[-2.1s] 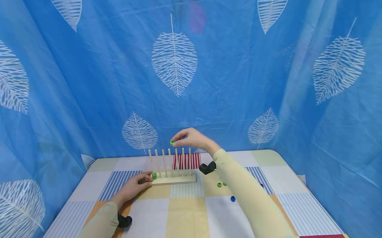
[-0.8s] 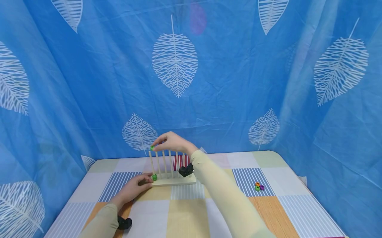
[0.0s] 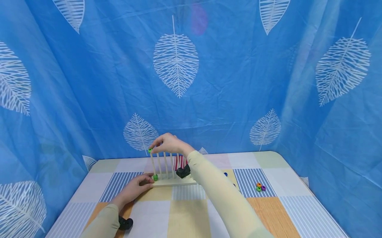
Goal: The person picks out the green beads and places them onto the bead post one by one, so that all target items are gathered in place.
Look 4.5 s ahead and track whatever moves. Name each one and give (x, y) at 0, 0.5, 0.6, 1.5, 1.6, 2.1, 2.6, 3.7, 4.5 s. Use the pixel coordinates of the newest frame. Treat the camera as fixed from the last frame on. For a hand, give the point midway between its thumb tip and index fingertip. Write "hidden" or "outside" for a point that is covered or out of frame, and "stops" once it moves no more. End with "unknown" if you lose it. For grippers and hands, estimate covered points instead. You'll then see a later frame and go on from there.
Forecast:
green bead: (150, 151) (153, 162) (155, 174) stops
right hand: (150, 152) (151, 151) (152, 150) (186, 141) (192, 142) (216, 149) (223, 161) (228, 185) (228, 185)

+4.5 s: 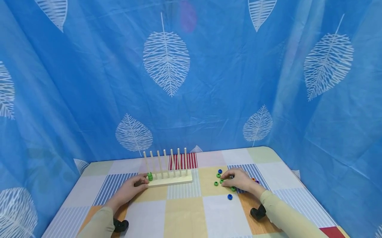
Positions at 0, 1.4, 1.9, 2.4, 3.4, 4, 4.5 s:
green bead: (222, 182) (222, 182) (222, 182) (222, 182) (224, 173) (219, 154) (206, 148)
right hand: (222, 182) (223, 182) (223, 183) (223, 182) (226, 174) (220, 154) (207, 149)

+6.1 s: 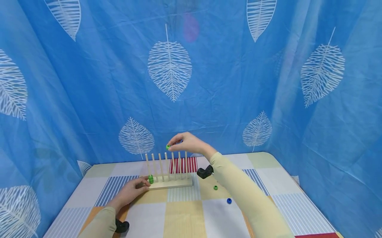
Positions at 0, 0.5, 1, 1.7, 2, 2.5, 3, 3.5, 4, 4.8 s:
green bead: (168, 147) (162, 148) (156, 148) (150, 151) (149, 151) (146, 152) (146, 153) (150, 174) stops
right hand: (169, 149) (163, 149) (157, 149) (151, 152) (149, 152) (147, 153) (146, 154) (146, 154) (152, 153) (177, 154)

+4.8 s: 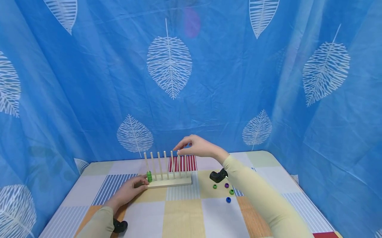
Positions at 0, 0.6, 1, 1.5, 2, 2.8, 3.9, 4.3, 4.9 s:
right hand: (177, 153) (195, 154) (205, 158) (214, 165) (223, 171) (235, 186) (234, 194) stops

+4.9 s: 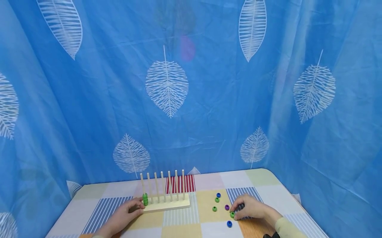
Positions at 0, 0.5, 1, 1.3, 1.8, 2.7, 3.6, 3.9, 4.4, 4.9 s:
green bead: (233, 214) (233, 214) (233, 214) (234, 211) (235, 198) (227, 175) (211, 165) (206, 163) (195, 162) (184, 161)
right hand: (234, 216) (234, 216) (235, 215) (236, 212) (237, 199) (229, 177) (213, 167) (207, 165) (197, 163) (186, 162)

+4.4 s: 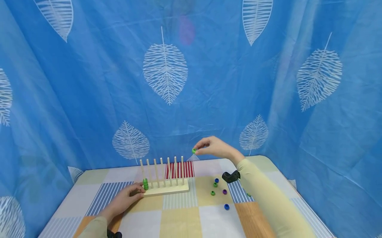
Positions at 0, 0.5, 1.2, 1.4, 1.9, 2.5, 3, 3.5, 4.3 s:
green bead: (194, 151) (183, 150) (170, 148) (169, 149) (161, 151) (154, 153) (149, 154) (144, 155) (140, 158)
right hand: (196, 152) (185, 151) (172, 150) (169, 150) (162, 152) (154, 155) (149, 155) (144, 156) (141, 158)

